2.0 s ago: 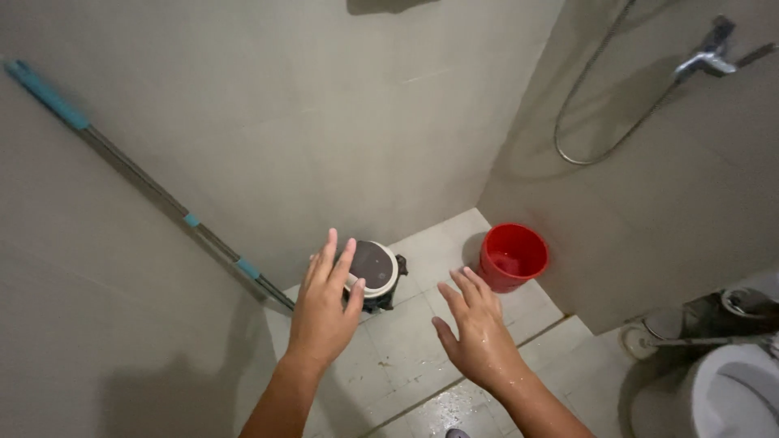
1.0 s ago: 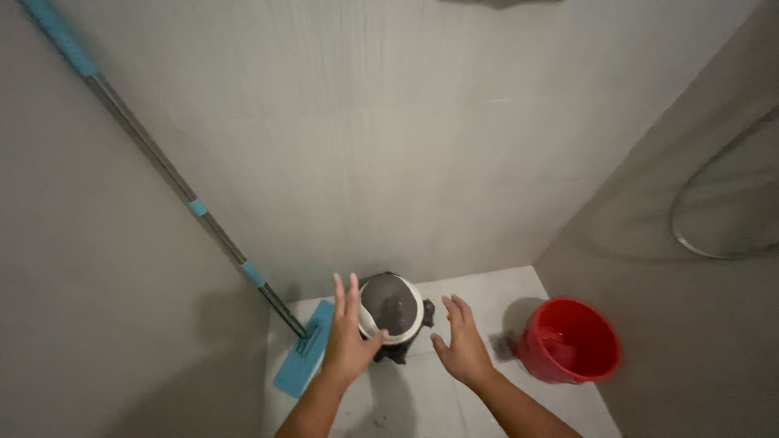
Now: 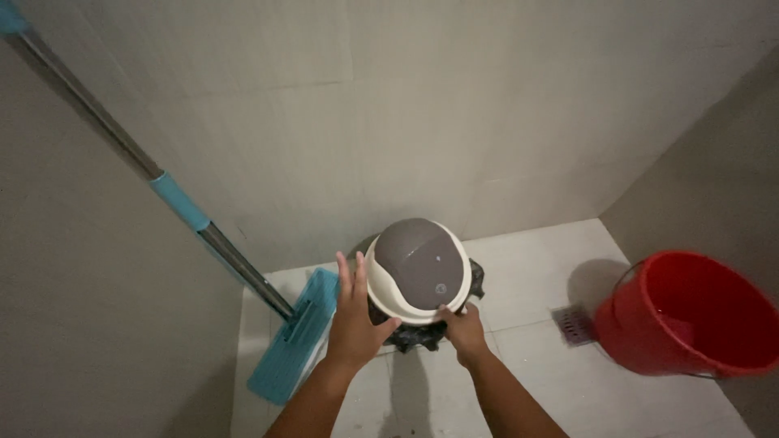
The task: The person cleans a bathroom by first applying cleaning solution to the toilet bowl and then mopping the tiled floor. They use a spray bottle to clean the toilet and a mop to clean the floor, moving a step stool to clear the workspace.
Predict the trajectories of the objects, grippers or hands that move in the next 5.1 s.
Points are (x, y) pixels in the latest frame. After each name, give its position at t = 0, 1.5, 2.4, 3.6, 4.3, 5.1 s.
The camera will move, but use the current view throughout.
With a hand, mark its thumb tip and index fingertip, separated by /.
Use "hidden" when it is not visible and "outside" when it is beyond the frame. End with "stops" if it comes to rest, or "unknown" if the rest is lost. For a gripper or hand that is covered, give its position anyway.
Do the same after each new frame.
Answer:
flat mop with blue head and blue-gripped metal handle: (180, 202) (180, 202) (222, 197) (214, 247) (243, 294) (220, 213)
small trash bin with gray and white swing lid and black liner: (417, 277) (377, 292) (378, 283) (286, 291) (211, 353) (155, 352)
left hand: (400, 323)/(359, 250) (285, 274)/(255, 251) (268, 265)/(272, 259) (270, 360)/(278, 363) (283, 357)/(290, 352) (274, 249)/(272, 246)
right hand: (440, 307)/(445, 306) (402, 319)/(397, 325) (412, 309)/(408, 321) (332, 306)/(326, 316) (297, 307)/(292, 297) (264, 357)/(266, 306)

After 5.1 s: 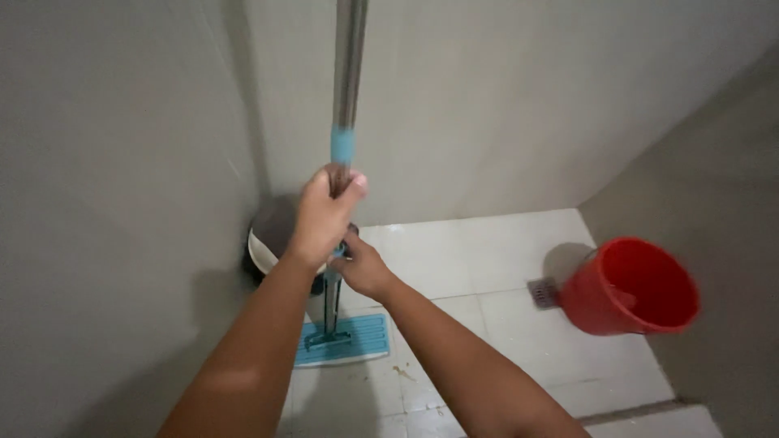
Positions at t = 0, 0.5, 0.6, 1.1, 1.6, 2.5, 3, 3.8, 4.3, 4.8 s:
flat mop with blue head and blue-gripped metal handle: (342, 152) (368, 52) (384, 98) (521, 145) (577, 314) (510, 401) (455, 346) (618, 311) outside (673, 343)
left hand: (361, 181)/(356, 181) (364, 150)/(372, 164) (383, 195)/(377, 171) (455, 239)/(436, 176) (469, 320)/(477, 296) (473, 298)/(478, 290) (442, 298)/(441, 291) (476, 376)/(491, 340) (595, 359)/(585, 354) (599, 355)/(593, 312)
right hand: (330, 260)/(333, 228) (322, 90)/(330, 89) (319, 120)/(335, 152) (451, 174)/(474, 194) (471, 345)/(546, 367) (486, 351)/(533, 391) (437, 402)/(493, 382) (482, 272)/(549, 350) (733, 275)/outside (610, 348)/(651, 377)

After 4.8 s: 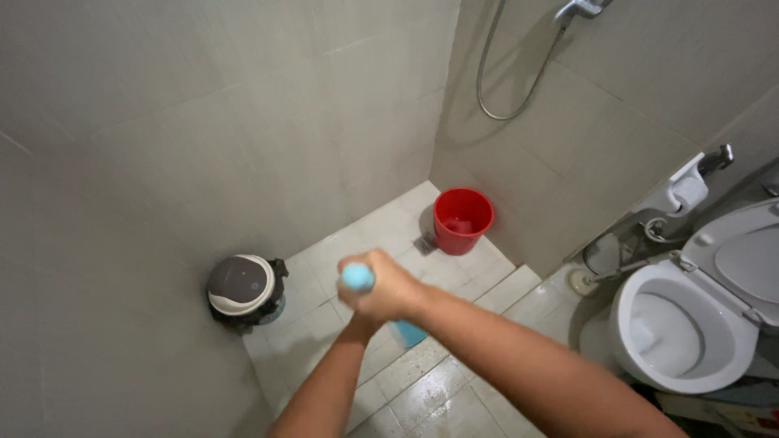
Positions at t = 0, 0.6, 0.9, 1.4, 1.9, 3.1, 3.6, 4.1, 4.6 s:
flat mop with blue head and blue-gripped metal handle: (358, 277) (369, 347) (423, 324) (488, 287) (480, 303) (503, 257) (489, 304) (435, 338) (432, 298)
left hand: (398, 284)/(393, 266) (400, 321)/(411, 297) (429, 306)/(443, 294) (495, 303)/(494, 295) (487, 302)/(485, 297) (493, 277)/(502, 265) (488, 302)/(481, 297) (444, 315)/(436, 313) (449, 310)/(454, 304)
right hand: (337, 288)/(350, 291) (364, 350)/(377, 343) (417, 336)/(423, 323) (457, 295)/(480, 299) (461, 301)/(483, 307) (473, 264)/(495, 277) (467, 291)/(487, 302) (424, 324)/(437, 330) (415, 288)/(434, 300)

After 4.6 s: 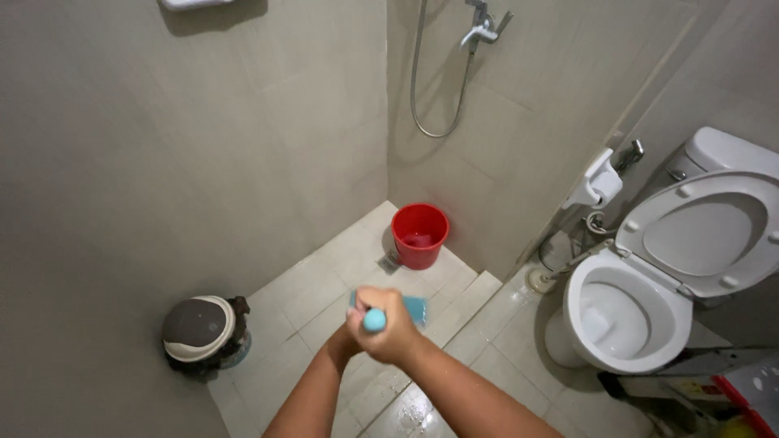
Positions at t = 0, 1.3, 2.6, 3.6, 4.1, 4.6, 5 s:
flat mop with blue head and blue-gripped metal handle: (374, 321) (391, 337) (385, 314) (343, 334) (365, 345) (340, 357) (318, 348)
left hand: (397, 330)/(402, 323) (435, 311)/(438, 296) (396, 318)/(393, 303) (361, 326)/(366, 331) (371, 331)/(375, 325) (356, 338)/(356, 339) (342, 331)/(339, 330)
right hand: (348, 315)/(368, 323) (376, 331)/(389, 330) (353, 314)/(373, 318) (315, 337)/(334, 338) (331, 347)/(352, 344) (296, 361)/(324, 352) (286, 344)/(307, 340)

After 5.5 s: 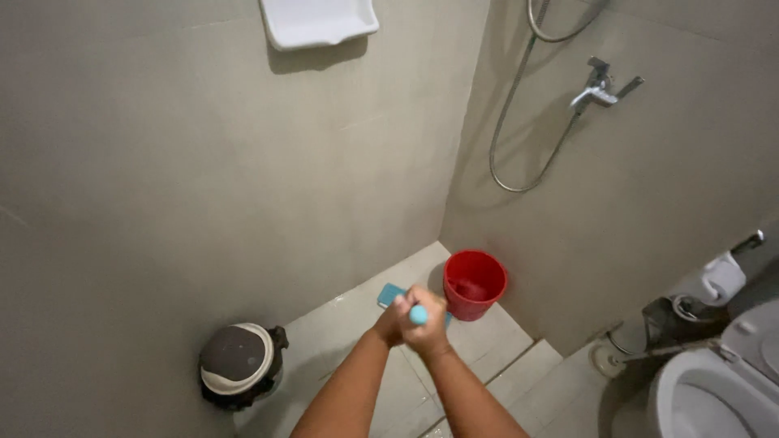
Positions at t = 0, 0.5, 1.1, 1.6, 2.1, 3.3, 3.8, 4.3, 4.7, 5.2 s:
flat mop with blue head and blue-gripped metal handle: (417, 315) (434, 245) (446, 228) (450, 195) (442, 183) (551, 331) outside (610, 370) (600, 417) outside
left hand: (420, 319)/(418, 315) (433, 265)/(432, 263) (444, 253)/(449, 243) (443, 231)/(446, 231) (435, 216)/(434, 226) (565, 375)/(544, 373) (590, 419)/(586, 416) (577, 367)/(600, 376) (548, 420)/(537, 410) outside
right hand: (397, 298)/(411, 309) (421, 223)/(434, 235) (432, 210)/(445, 221) (432, 173)/(443, 186) (413, 154)/(422, 167) (604, 226)/(602, 273) (631, 344)/(628, 379) (611, 291)/(590, 307) (590, 298)/(563, 313) (498, 402)/(461, 412)

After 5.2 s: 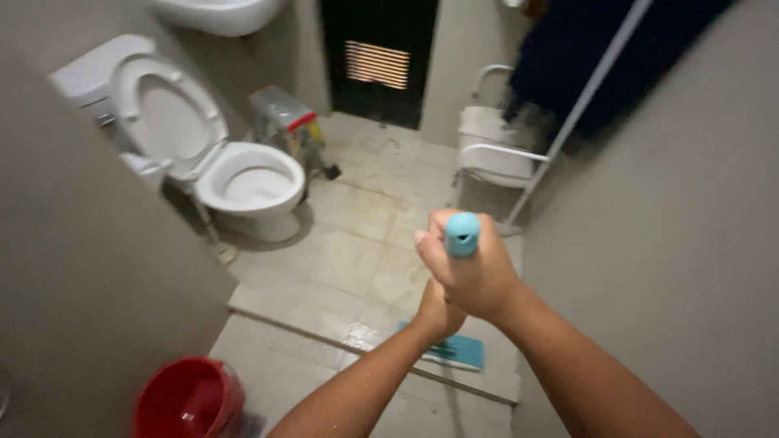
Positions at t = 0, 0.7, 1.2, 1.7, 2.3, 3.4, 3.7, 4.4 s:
flat mop with blue head and blue-gripped metal handle: (461, 237) (529, 258) (449, 249) (468, 277) (408, 284) (503, 326) (470, 326) (532, 274)
left hand: (476, 278)/(477, 267) (536, 307)/(540, 288) (430, 283)/(435, 278) (469, 289)/(473, 280) (453, 286)/(444, 299) (495, 320)/(500, 313) (481, 318)/(483, 313) (526, 293)/(529, 286)
right hand: (421, 237)/(447, 258) (490, 253)/(516, 277) (398, 238)/(419, 265) (421, 266)/(443, 291) (368, 283)/(394, 298) (474, 304)/(492, 322) (445, 306)/(459, 316) (489, 270)/(517, 279)

